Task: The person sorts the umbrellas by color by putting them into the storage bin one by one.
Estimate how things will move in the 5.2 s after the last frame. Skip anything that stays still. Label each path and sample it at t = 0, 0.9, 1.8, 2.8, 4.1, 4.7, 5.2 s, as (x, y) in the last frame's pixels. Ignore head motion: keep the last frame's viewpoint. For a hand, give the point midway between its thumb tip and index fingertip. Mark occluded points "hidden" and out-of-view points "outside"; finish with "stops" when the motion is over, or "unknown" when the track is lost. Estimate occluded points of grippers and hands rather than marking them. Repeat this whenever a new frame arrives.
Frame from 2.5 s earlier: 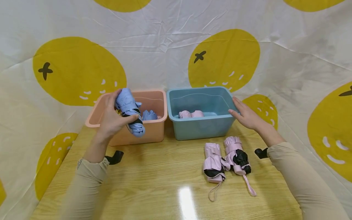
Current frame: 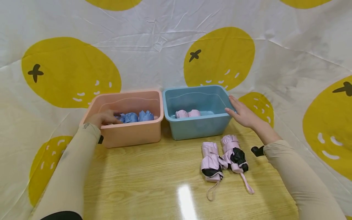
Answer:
pink and black folded umbrella: (234, 153) (234, 153) (234, 153) (234, 153) (234, 153) (236, 144) (233, 121)
left hand: (121, 118) (126, 105) (93, 122) stops

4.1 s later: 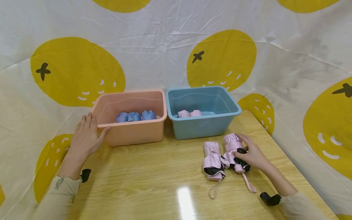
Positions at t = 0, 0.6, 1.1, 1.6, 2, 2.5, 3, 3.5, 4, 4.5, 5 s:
pink and black folded umbrella: (235, 152) (237, 143) (235, 120) (227, 88) (214, 99) (207, 106) (205, 110) (204, 111) (198, 112) stops
right hand: (235, 144) (240, 135) (242, 112) (232, 79) (216, 89) (207, 100) (206, 108) (206, 109) (203, 109) (204, 108) (209, 97)

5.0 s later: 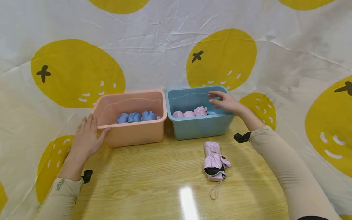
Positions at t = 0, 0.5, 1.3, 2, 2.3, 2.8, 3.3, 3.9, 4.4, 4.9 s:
pink and black folded umbrella: (214, 161) (214, 161) (214, 161) (214, 161) (213, 158) (216, 142) (226, 109) (217, 97) (211, 105) (208, 107)
right hand: (209, 97) (227, 112) (210, 150) (210, 153) (210, 151) (215, 134) (228, 101) (215, 88) (209, 101) (208, 104)

